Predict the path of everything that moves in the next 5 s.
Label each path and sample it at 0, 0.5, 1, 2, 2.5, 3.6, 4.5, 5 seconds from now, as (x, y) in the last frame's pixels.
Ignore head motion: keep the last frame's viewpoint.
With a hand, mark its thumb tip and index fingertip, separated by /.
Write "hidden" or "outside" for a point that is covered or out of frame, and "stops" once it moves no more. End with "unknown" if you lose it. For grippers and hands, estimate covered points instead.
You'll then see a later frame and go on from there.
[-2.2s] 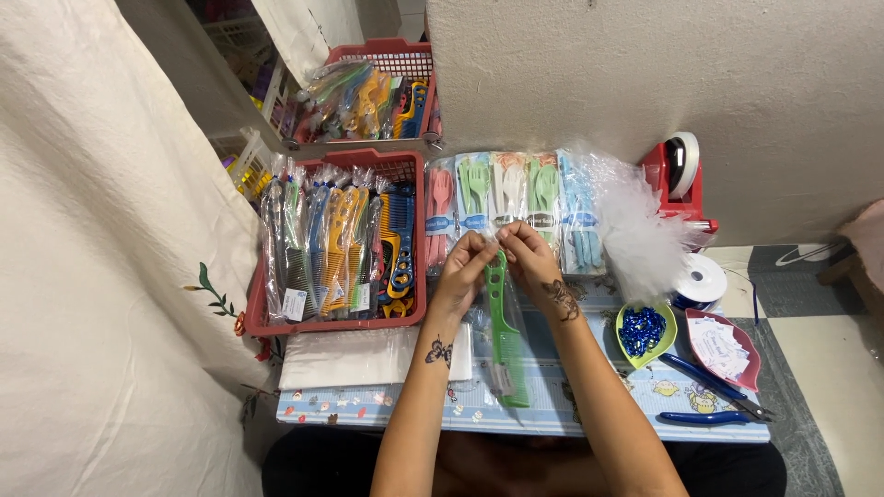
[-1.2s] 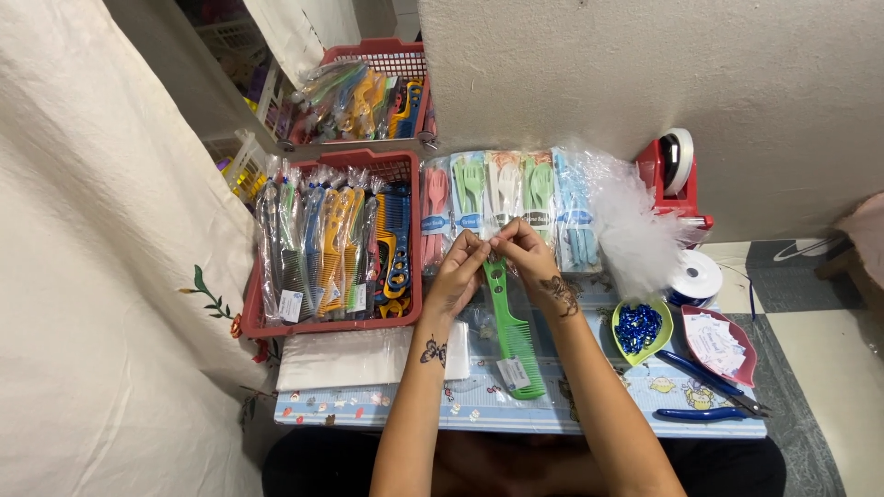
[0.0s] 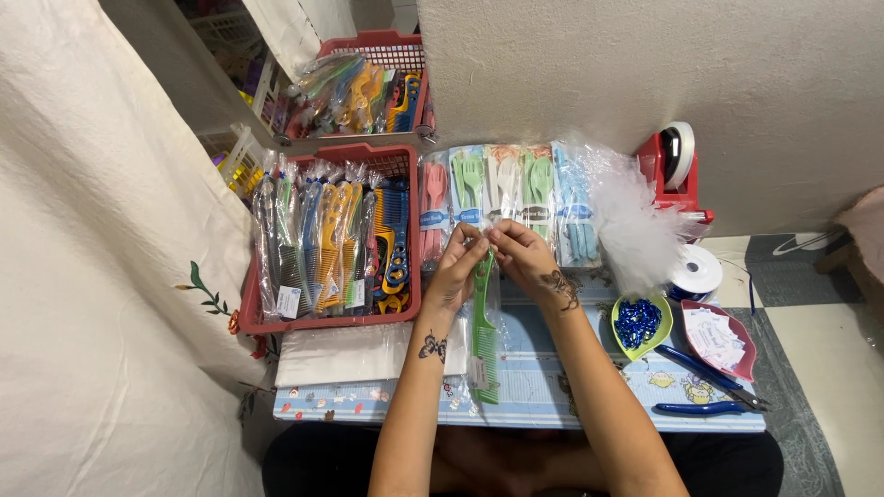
green comb in clear plastic bag: (482, 326) (494, 327) (490, 332) (508, 317) (513, 310) (480, 329) stops
left hand: (486, 241)/(477, 240) (498, 244)/(500, 233) (491, 253)/(499, 246) (495, 241)/(506, 229) (477, 240)/(494, 212) (485, 245)/(474, 248) (500, 252)/(485, 254) (497, 258)/(483, 254)
right hand: (493, 231)/(493, 234) (489, 232)/(492, 229) (486, 240)/(482, 230) (504, 224)/(499, 215) (487, 238)/(493, 238) (492, 242)/(492, 240) (505, 245)/(502, 237) (649, 342)/(658, 329)

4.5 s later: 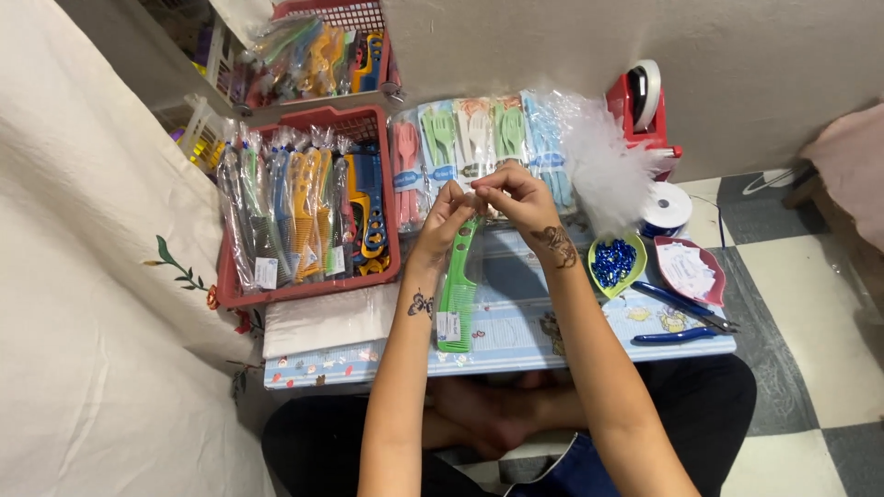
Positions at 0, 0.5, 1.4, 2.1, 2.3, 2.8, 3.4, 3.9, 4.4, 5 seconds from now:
right hand: (479, 192)/(476, 184) (625, 276)/(633, 264) (611, 278)/(618, 266) (614, 264)/(615, 254) (605, 261)/(609, 254) (612, 259)/(613, 250) (632, 250)/(633, 246) (626, 250)/(628, 245) (633, 240)/(635, 236) (622, 243)/(628, 239)

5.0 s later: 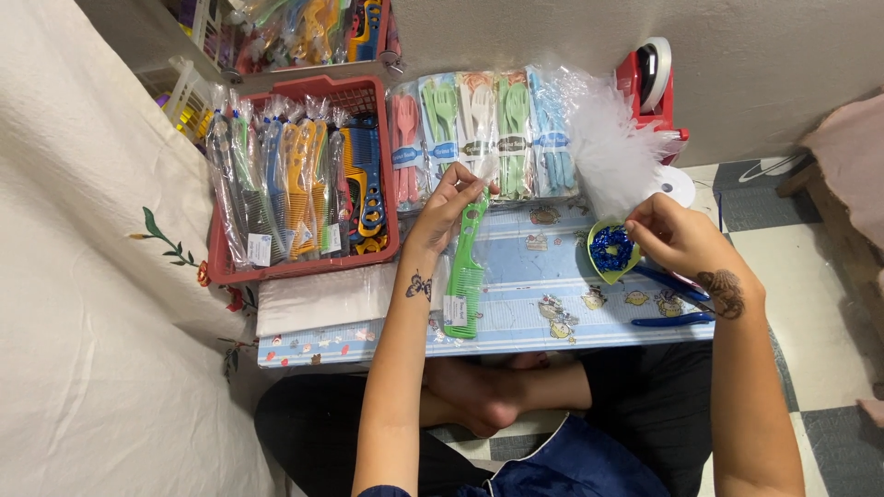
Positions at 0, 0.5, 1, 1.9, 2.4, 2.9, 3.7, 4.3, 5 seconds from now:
green comb in clear plastic bag: (464, 268) (465, 250) (464, 246) (460, 247) (457, 247) (458, 248) (469, 243) (449, 251) (449, 264)
shiny blue twist tie: (624, 226) (488, 168) (469, 161) (468, 166) (461, 164) (459, 166) (463, 164) (460, 167) (466, 180)
left hand: (481, 188)/(469, 187) (456, 166)/(451, 167) (460, 160)/(454, 163) (462, 165)/(455, 158) (454, 162)/(448, 161) (451, 165)/(445, 170) (457, 164)/(450, 168) (459, 163)/(450, 169) (465, 180)/(460, 180)
right hand: (628, 230)/(634, 226) (505, 166)/(508, 164) (474, 152)/(478, 156) (473, 165)/(477, 166) (465, 169)/(467, 162) (465, 168)/(469, 163) (464, 165)/(470, 164) (470, 170)/(471, 170) (473, 181)/(465, 173)

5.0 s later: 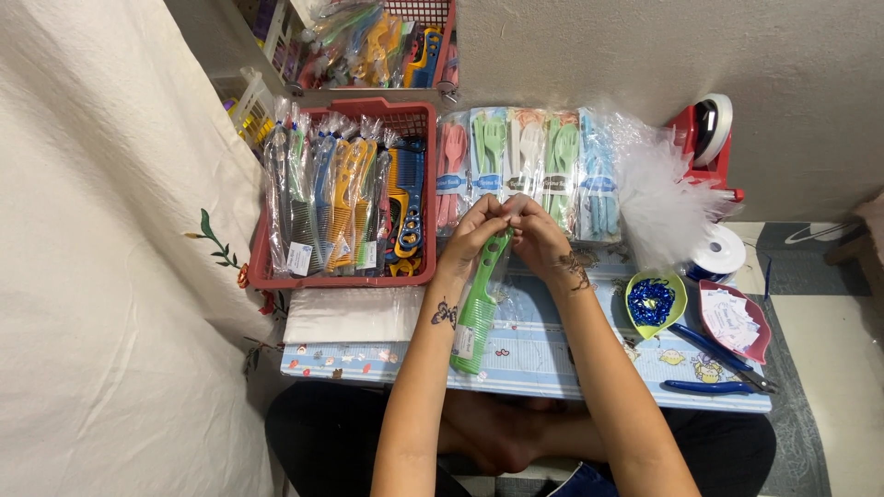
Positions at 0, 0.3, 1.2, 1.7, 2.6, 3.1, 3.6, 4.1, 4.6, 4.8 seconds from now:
green comb in clear plastic bag: (479, 300) (481, 295) (483, 292) (485, 293) (486, 295) (484, 291) (484, 286) (485, 282) (513, 289) (512, 288)
shiny blue twist tie: (507, 218) (507, 212) (507, 207) (513, 207) (520, 209) (512, 204) (501, 199) (502, 199) stops
left hand: (506, 219)/(501, 218) (503, 214)/(500, 214) (507, 213)/(505, 212) (512, 215)/(506, 212) (518, 220)/(513, 220) (506, 208)/(505, 207) (498, 200)/(496, 197) (499, 199)/(497, 196) (508, 211)/(501, 205) (506, 214)/(503, 209)
right hand: (513, 219)/(506, 210) (512, 214)/(517, 206) (514, 207)/(525, 207) (520, 197)/(531, 206) (520, 198)/(531, 194) (517, 194)/(530, 187) (518, 202)/(505, 189) (514, 205)/(513, 197) stops

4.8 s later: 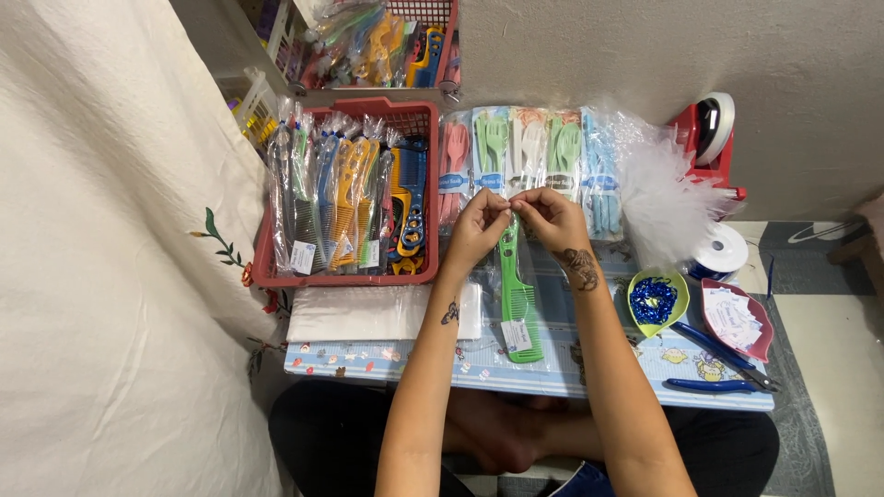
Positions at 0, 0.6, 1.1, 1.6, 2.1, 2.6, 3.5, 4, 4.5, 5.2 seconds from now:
green comb in clear plastic bag: (515, 289) (531, 290) (542, 287) (541, 288) (540, 291) (503, 291) (504, 292) (492, 302) stops
left hand: (510, 214)/(507, 210) (506, 209)/(498, 201) (509, 210)/(515, 208) (511, 211)/(515, 211) (510, 211)/(513, 216) (504, 203)/(507, 215) (510, 214)/(516, 206) (523, 228)/(531, 225) stops
right hand: (516, 206)/(517, 202) (516, 205)/(519, 200) (519, 203)/(522, 196) (519, 202)/(520, 198) (517, 203)/(517, 203) (510, 203)/(510, 202) (542, 188)/(521, 176) (528, 200)/(520, 209) (529, 196)/(526, 185) (524, 198)/(522, 184)

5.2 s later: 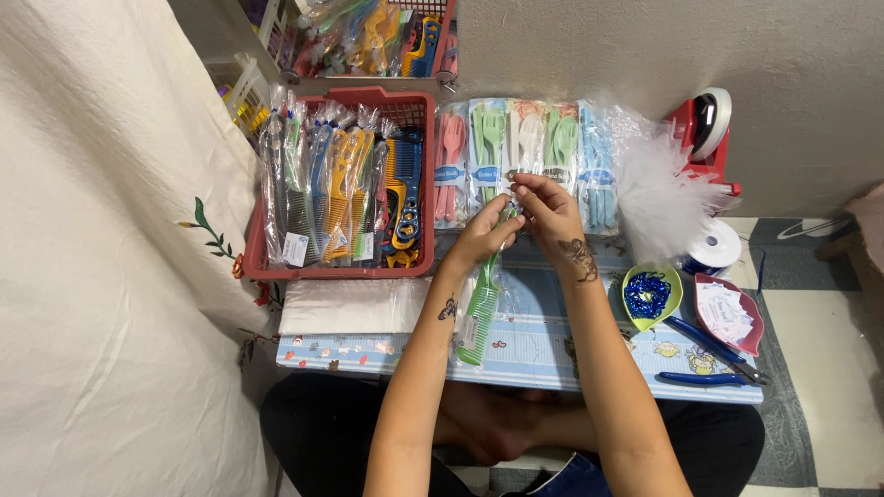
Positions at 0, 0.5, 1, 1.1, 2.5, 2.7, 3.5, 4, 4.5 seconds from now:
green comb in clear plastic bag: (483, 290) (478, 289) (480, 287) (482, 288) (484, 291) (484, 290) (480, 289) (486, 284) (495, 269)
shiny blue twist tie: (512, 203) (505, 203) (504, 201) (505, 200) (506, 209) (506, 208) (505, 203) (503, 200) (496, 189)
left hand: (520, 219)/(519, 214) (512, 212)/(519, 201) (508, 205)/(517, 205) (506, 205)/(517, 202) (512, 220)/(518, 221) (517, 224)/(519, 220) (511, 224)/(516, 211) (501, 203)/(512, 191) (485, 187)/(494, 175)
right hand: (518, 189)/(516, 175) (514, 194)/(513, 177) (509, 196)/(511, 185) (511, 194)/(517, 185) (516, 199)/(499, 201) (516, 198)/(500, 203) (520, 193)/(507, 204) (511, 203)/(503, 191) (500, 195)/(506, 191)

